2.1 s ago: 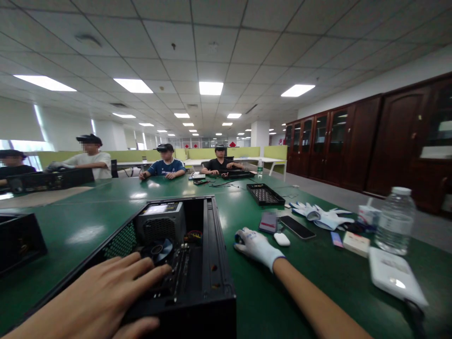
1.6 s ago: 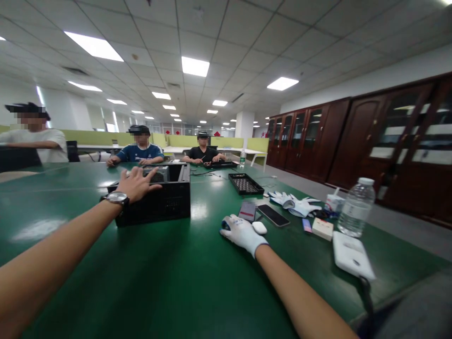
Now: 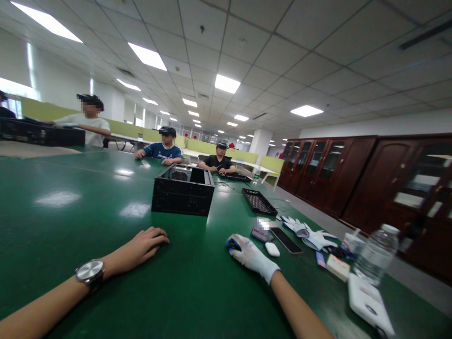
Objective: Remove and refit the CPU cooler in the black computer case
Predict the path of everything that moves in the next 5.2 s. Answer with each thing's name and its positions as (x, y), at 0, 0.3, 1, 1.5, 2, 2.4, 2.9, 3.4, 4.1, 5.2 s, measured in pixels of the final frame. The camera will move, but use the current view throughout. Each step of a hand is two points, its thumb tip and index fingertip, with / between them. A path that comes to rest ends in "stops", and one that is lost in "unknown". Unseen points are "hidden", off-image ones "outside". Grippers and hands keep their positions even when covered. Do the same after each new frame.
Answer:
right hand: (231, 251)/(227, 241) (232, 248)/(229, 237) (231, 249)/(227, 239) (230, 251)/(225, 241) (227, 254)/(222, 245) (225, 258)/(220, 250) (224, 258)/(219, 250) (224, 259)/(219, 250) (223, 261)/(219, 250) (221, 262)/(217, 252)

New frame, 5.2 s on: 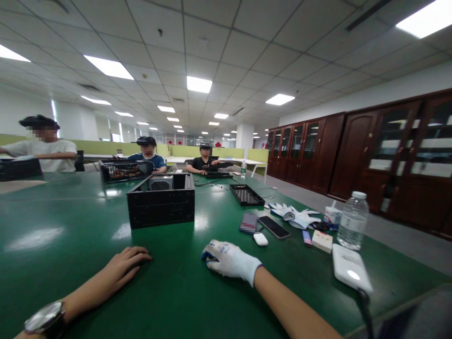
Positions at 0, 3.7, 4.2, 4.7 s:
CPU cooler with black fan: hidden (139, 242) (135, 251) (134, 254)
left hand: (137, 265)/(151, 258) (129, 268)/(164, 228) (122, 278)/(158, 235) (121, 282)/(154, 242)

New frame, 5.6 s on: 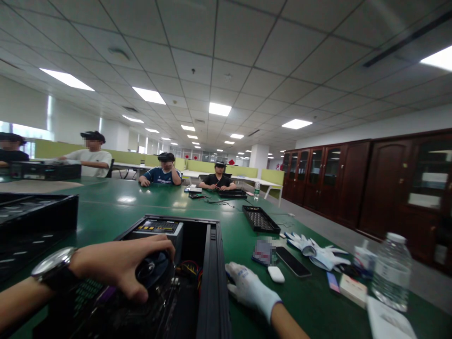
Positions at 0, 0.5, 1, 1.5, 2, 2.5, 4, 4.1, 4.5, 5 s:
CPU cooler with black fan: (153, 270) (152, 272) (152, 273) (151, 274) (150, 276) (150, 276) (146, 282) (145, 285) stops
left hand: (134, 300)/(171, 264) (134, 303)/(171, 264) (131, 304)/(170, 266) (131, 304)/(171, 266) (129, 308)/(170, 267) (130, 308)/(171, 266) (127, 315)/(166, 271) (126, 316)/(166, 275) unknown

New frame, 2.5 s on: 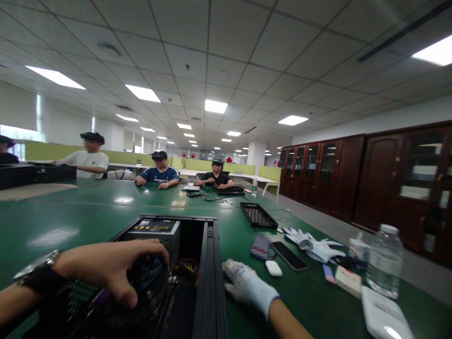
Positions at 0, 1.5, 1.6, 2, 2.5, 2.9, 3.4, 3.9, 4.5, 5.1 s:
CPU cooler with black fan: (145, 276) (142, 282) (140, 285) (140, 286) (140, 288) (139, 288) (139, 288) (139, 285) (141, 282) (147, 265)
left hand: (125, 309)/(167, 265) (122, 316)/(163, 270) (120, 317)/(162, 274) unknown

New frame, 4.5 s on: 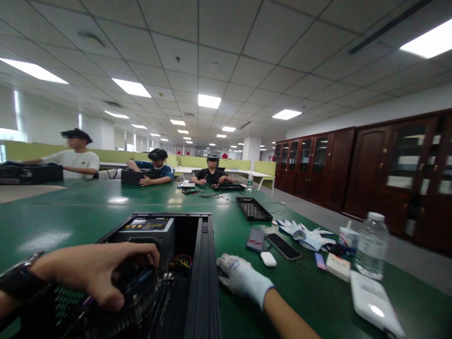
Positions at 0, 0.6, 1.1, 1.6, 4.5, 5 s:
CPU cooler with black fan: (133, 282) (139, 263) (139, 264) (138, 268) (123, 278) (137, 272)
left hand: (109, 299)/(157, 268) (130, 277)/(160, 247) (127, 282)/(162, 250) (126, 286)/(162, 260) (116, 299)/(153, 275) unknown
right hand: (218, 278)/(216, 267) (219, 277)/(216, 267) (219, 277)/(215, 267) (219, 277)/(215, 268) (221, 262)/(224, 262) (214, 289)/(211, 284)

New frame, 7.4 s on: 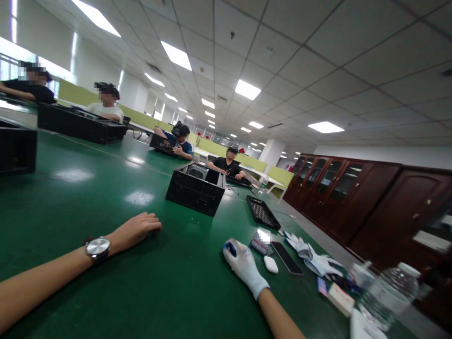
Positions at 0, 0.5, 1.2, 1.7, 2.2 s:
left hand: (153, 226)/(156, 235) (150, 226)/(156, 234) (211, 185)/(214, 179) (205, 198)/(207, 192) (212, 186)/(212, 182)
right hand: (227, 251)/(224, 248) (224, 251)/(224, 248) (221, 254)/(223, 248) (222, 257)/(222, 249) (217, 255)/(218, 248)

